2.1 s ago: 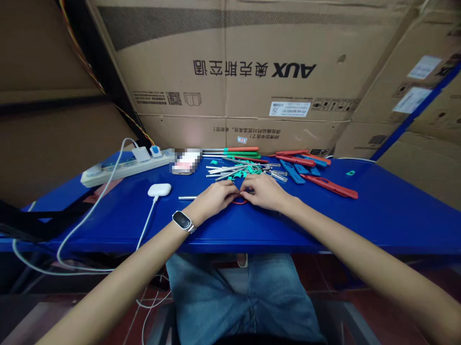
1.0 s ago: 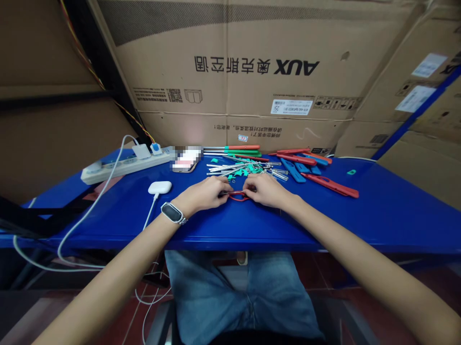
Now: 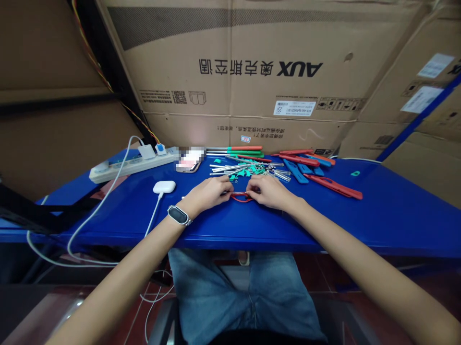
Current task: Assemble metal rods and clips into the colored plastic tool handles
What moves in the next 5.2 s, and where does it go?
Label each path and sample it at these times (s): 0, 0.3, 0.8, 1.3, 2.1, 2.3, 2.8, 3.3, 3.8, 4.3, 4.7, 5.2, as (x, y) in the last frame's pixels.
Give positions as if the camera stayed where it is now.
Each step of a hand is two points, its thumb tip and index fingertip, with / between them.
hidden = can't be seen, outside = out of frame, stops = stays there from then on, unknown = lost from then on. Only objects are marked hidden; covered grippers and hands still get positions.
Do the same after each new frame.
left hand: (230, 193)/(232, 195) (234, 194)/(231, 196) (239, 192)/(239, 195) (238, 193)/(238, 197) (230, 199)/(235, 196) (228, 199)/(234, 196) (227, 199)/(235, 195) (226, 196)/(230, 195) (227, 192)/(236, 190) (235, 196)/(233, 199) (231, 196)/(236, 197) (227, 196)/(233, 196)

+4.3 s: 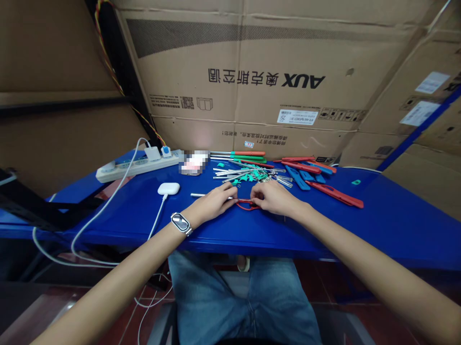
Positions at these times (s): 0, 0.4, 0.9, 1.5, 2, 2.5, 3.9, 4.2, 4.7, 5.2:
left hand: (238, 199)/(236, 203) (234, 200)/(238, 200) (230, 199)/(236, 200) (232, 199)/(238, 199) (239, 199)/(241, 200) (235, 193)/(236, 197) (229, 199)/(235, 196) (229, 199)/(237, 200) (231, 202)/(240, 201) (236, 198)/(240, 199)

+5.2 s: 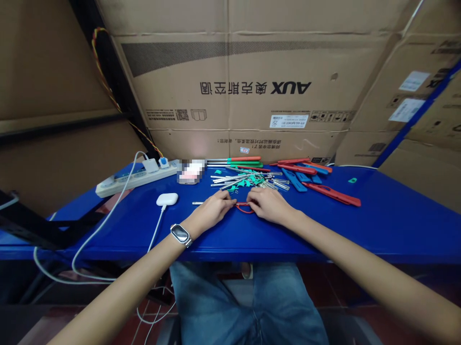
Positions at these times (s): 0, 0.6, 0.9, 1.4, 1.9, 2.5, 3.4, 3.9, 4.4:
silver metal rod: (212, 203) (224, 203) stops
red plastic handle cover shell: (259, 170) (259, 170) (259, 170) (259, 169) (255, 172) (255, 180) (267, 179) (268, 187) (260, 190)
green plastic trigger clip: hidden hidden hidden hidden hidden hidden (235, 183) (230, 186) (246, 186)
left hand: (234, 205)/(239, 205) (241, 196)/(242, 194) (250, 178)/(249, 181) (248, 180)/(247, 185) (240, 180)/(239, 165) (246, 179)/(244, 186) (238, 179)/(236, 186) (229, 190)/(230, 190) (245, 188)/(243, 189)
right hand: (251, 202)/(249, 205) (271, 188)/(267, 190) (267, 170)/(262, 170) (261, 170)/(258, 170) (263, 176)/(261, 178) (261, 186)/(256, 179) (273, 187)/(272, 184) (269, 190)/(266, 188) (255, 193)/(252, 184)

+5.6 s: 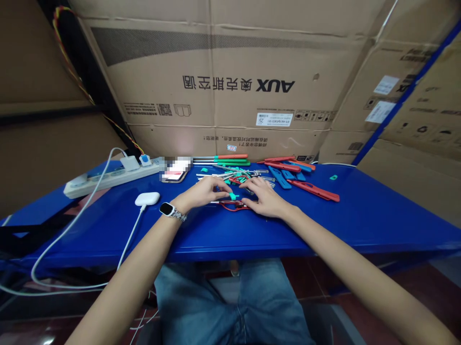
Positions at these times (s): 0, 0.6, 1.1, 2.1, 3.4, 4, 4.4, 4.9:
red plastic handle base shell: (240, 205) (240, 206) (241, 208) (240, 207) (247, 205) (249, 205) (249, 203) (246, 206)
silver metal rod: (212, 202) hidden hidden hidden (201, 205) (201, 206) (201, 206) (210, 205)
green plastic trigger clip: (233, 196) (232, 204) (235, 205) (238, 204) stops
left hand: (231, 194)/(232, 194) (230, 201)/(232, 202) (233, 202)/(234, 204) (231, 211)/(233, 211) (240, 210)/(242, 195) (246, 211)/(249, 204) (246, 212)/(249, 201) (228, 178)/(230, 179)
right hand: (242, 198)/(238, 189) (242, 203)/(236, 189) (241, 203)/(237, 192) (238, 206)/(237, 206) (256, 196)/(252, 196) (253, 201)/(252, 205) (254, 200)/(250, 200) (246, 185)/(247, 186)

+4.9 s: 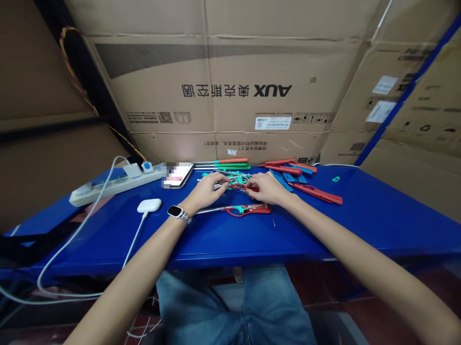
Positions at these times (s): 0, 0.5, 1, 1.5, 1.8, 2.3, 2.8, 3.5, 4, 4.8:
red plastic handle base shell: (249, 210) (249, 210) (249, 210) (242, 213) (244, 213) (245, 212) (245, 212) (243, 199) (222, 199) hidden
silver metal rod: (207, 210) (207, 210) (207, 210) (207, 210) (205, 210) (201, 209) (198, 209) (206, 172) (203, 143) (225, 164)
red plastic handle cover shell: (246, 188) (242, 194) (242, 204) (242, 209) (245, 209) (246, 208) (246, 209) (244, 197) (224, 198) hidden
green plastic trigger clip: (241, 209) (241, 209) (241, 209) (239, 210) (239, 209) (240, 209) (240, 211) (238, 198) hidden hidden
left hand: (228, 182)/(230, 183) (241, 204)/(243, 186) (231, 194)/(229, 198) (231, 195)/(230, 202) (236, 205)/(233, 204) (244, 217)/(236, 209) (242, 218)/(239, 206) (230, 181)/(228, 193) (224, 153)/(223, 167) (215, 180)/(213, 184)
right hand: (247, 189)/(248, 190) (247, 189)/(244, 192) (243, 212)/(241, 202) (244, 217)/(241, 206) (245, 214)/(243, 207) (245, 215)/(243, 208) (245, 218)/(246, 210) (239, 200)/(245, 206) (228, 193)/(233, 211) (248, 173)/(244, 175)

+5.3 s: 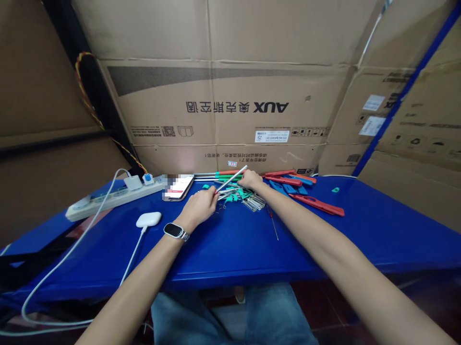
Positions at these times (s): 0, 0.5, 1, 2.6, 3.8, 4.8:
red plastic handle base shell: hidden hidden hidden (185, 217) (190, 213) (201, 218)
silver metal rod: (231, 179) (238, 183) (243, 188) (241, 195) (246, 196) (260, 191)
red plastic handle cover shell: hidden hidden hidden (185, 215) (190, 210) (201, 216)
small green plastic collar: hidden (251, 182) (265, 181) (258, 189) (256, 195) (237, 199)
left hand: (218, 194)/(215, 199) (223, 197)/(219, 201) (228, 199)/(223, 203) (227, 202)/(223, 206) (232, 204)/(227, 205) (233, 208)/(236, 187)
right hand: (239, 184)/(241, 183) (248, 177)/(246, 180) (264, 179)/(263, 177) (259, 180)/(262, 194) (259, 180)/(269, 196) (236, 186)/(241, 205)

